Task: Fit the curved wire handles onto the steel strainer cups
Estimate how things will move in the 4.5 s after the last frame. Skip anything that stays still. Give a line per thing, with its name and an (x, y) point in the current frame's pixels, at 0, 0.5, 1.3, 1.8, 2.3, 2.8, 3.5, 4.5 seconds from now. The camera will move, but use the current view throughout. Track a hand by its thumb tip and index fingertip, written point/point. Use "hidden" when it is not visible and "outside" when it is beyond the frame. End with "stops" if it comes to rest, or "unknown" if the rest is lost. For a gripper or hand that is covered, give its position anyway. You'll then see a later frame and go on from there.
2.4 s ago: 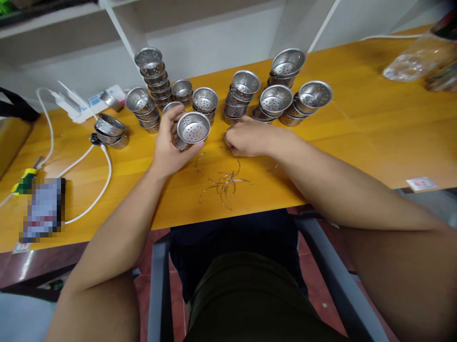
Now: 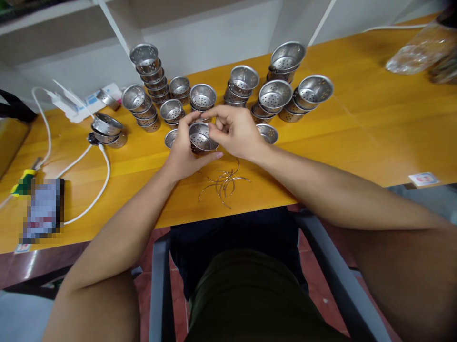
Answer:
perforated steel strainer cup: (202, 137) (203, 139) (197, 140) (196, 135) (197, 135) (305, 33) (320, 77) (319, 78)
perforated steel strainer cup: (171, 139) (171, 139) (171, 139) (171, 139) (171, 139) (171, 139) (171, 139) (187, 137)
curved wire handle: (205, 121) (205, 131) (204, 148) (196, 147) (195, 149) hidden hidden hidden
left hand: (217, 166)/(198, 113) (216, 163)/(204, 114) (212, 160)/(199, 117) (208, 159)/(191, 113) (207, 152)/(190, 109) (208, 158)/(189, 110) (196, 143)/(181, 110) (192, 153)/(185, 121)
right hand: (205, 131)/(199, 126) (206, 135)/(204, 133) (202, 154)/(209, 145) (203, 146)/(202, 133) (202, 153)/(189, 123) (278, 67)/(294, 5) (304, 93)/(323, 44) (242, 170)/(240, 173)

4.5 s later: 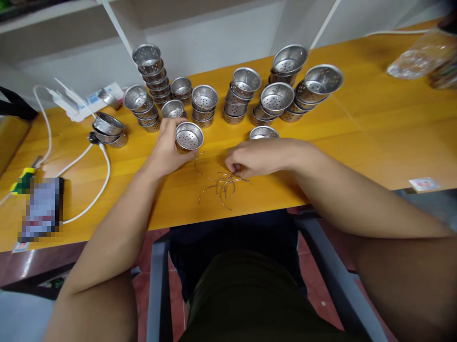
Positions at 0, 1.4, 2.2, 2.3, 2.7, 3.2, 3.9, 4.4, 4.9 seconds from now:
perforated steel strainer cup: (189, 138) (185, 127) (197, 133) (198, 135) (198, 135) (203, 138) (202, 137) (203, 137) (203, 141)
curved wire handle: (233, 174) (218, 120) (212, 119) (212, 120) (210, 120) (209, 121) (210, 120) (210, 120) (209, 130)
left hand: (192, 153)/(186, 122) (200, 139)/(182, 113) (216, 149)/(192, 113) (215, 151)/(194, 117) (215, 151)/(196, 119) (215, 169)/(201, 121) (213, 162)/(201, 121) (216, 164)/(201, 122) (224, 161)/(207, 129)
right hand: (243, 172)/(240, 175) (214, 126)/(218, 126) (202, 127)/(199, 119) (202, 126)/(199, 118) (204, 124)/(198, 119) (211, 121)/(198, 116) (211, 117)/(201, 117) (211, 116)/(200, 114) (202, 124)/(195, 121)

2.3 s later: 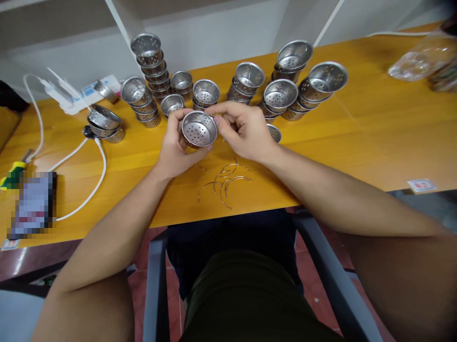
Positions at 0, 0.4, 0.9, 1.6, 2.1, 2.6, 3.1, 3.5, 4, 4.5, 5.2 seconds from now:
perforated steel strainer cup: (199, 130) (199, 130) (204, 133) (203, 132) (204, 133) (204, 137) (202, 140) (201, 139) (198, 133) (197, 133) (304, 58)
curved wire handle: (213, 116) (212, 116) (210, 117) (211, 115) (212, 116) (210, 126) (211, 146) (209, 148) (200, 145) hidden hidden
left hand: (216, 148)/(195, 112) (215, 148)/(197, 114) (215, 167)/(201, 116) (214, 159)/(201, 116) (216, 161)/(202, 118) (225, 158)/(207, 125) (219, 164)/(210, 133) (217, 161)/(208, 131) (214, 157)/(202, 121) (211, 158)/(198, 117) (210, 153)/(199, 114)
right hand: (203, 122)/(199, 113) (206, 119)/(199, 114) (212, 117)/(199, 111) (213, 112)/(202, 112) (212, 110)/(201, 109) (204, 119)/(196, 116) (208, 155)/(214, 146) (205, 153)/(213, 146) (209, 146)/(206, 141) (210, 150)/(193, 135) (290, 85)/(297, 37)

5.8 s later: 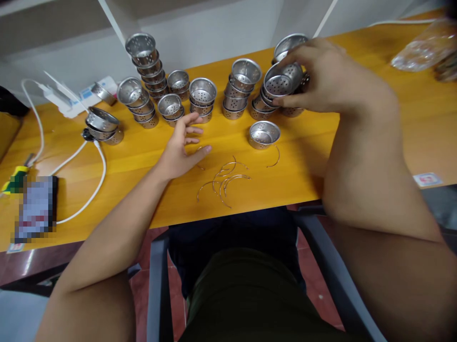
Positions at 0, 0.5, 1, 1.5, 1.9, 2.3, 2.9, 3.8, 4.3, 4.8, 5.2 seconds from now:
perforated steel strainer cup: (264, 134) (264, 134) (261, 134) (204, 135) (190, 128) (186, 123) (187, 126) (184, 130) (186, 130) (186, 131) (190, 134)
curved wire handle: hidden hidden hidden hidden hidden hidden (212, 140) (221, 145) (221, 147) (224, 151) (218, 133)
left hand: (207, 153)/(198, 116) (207, 153)/(198, 117) (206, 151)/(202, 122) (215, 158)/(204, 122) (202, 146)/(187, 114) (196, 144)/(181, 112) (196, 147)/(181, 110) (204, 147)/(183, 116) (205, 148)/(185, 117) (208, 149)/(187, 119) (210, 154)/(190, 120)
right hand: (277, 105)/(273, 69) (284, 81)/(283, 71) (260, 142)/(267, 143) (217, 143)/(217, 145) (210, 147)/(205, 147) (207, 164)/(207, 170) (219, 149)/(217, 151) (232, 152)/(228, 152) (231, 151)/(226, 153) (238, 159)/(235, 160) (226, 140)/(216, 137)

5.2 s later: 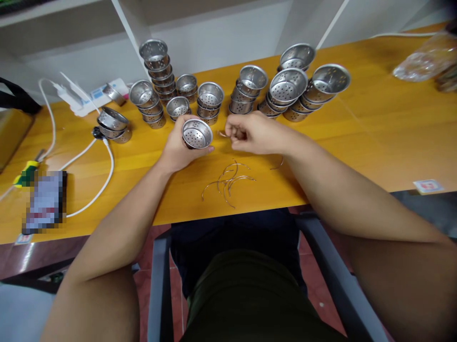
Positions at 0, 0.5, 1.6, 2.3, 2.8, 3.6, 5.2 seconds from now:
perforated steel strainer cup: (197, 134) (199, 132) (210, 140) (203, 138) (204, 135) (201, 137) (200, 137)
curved wire handle: (224, 135) (233, 117) (220, 128) (209, 147) (204, 145) hidden hidden
left hand: (215, 154)/(197, 122) (215, 152)/(195, 120) (226, 161)/(210, 128) (216, 158)/(205, 129) (217, 155)/(202, 125) (217, 152)/(198, 125) (217, 156)/(202, 126)
right hand: (231, 142)/(222, 138) (223, 115)/(220, 118) (210, 130)/(207, 132) (207, 151)/(215, 144) (209, 146)/(210, 130) (219, 146)/(201, 145) (218, 156)/(204, 149)

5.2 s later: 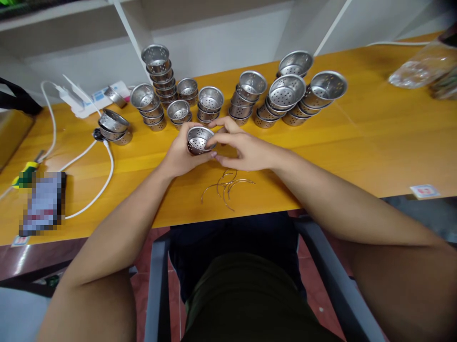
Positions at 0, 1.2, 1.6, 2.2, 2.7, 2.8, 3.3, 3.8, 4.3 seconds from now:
perforated steel strainer cup: (201, 141) (359, 108) (328, 116) stops
short stack of steel strainer cups: (156, 62) (156, 62) (156, 62) (156, 62) (157, 61) (157, 63) (137, 30) (200, 130) (214, 137)
left hand: (218, 159)/(203, 130) (210, 152)/(205, 137) (209, 150)/(206, 135) (179, 52)/(128, 15) (184, 98)/(152, 55) (171, 100)/(146, 50) (163, 68)/(122, 7) (210, 152)/(199, 119) (219, 159)/(207, 122)
right hand: (218, 159)/(204, 152) (351, 123)/(356, 118) (329, 132)/(350, 107) (339, 129)/(353, 111) (349, 127)/(358, 112) (348, 127)/(356, 113) (349, 127)/(355, 114) (296, 134)/(293, 119) (212, 155)/(202, 119)

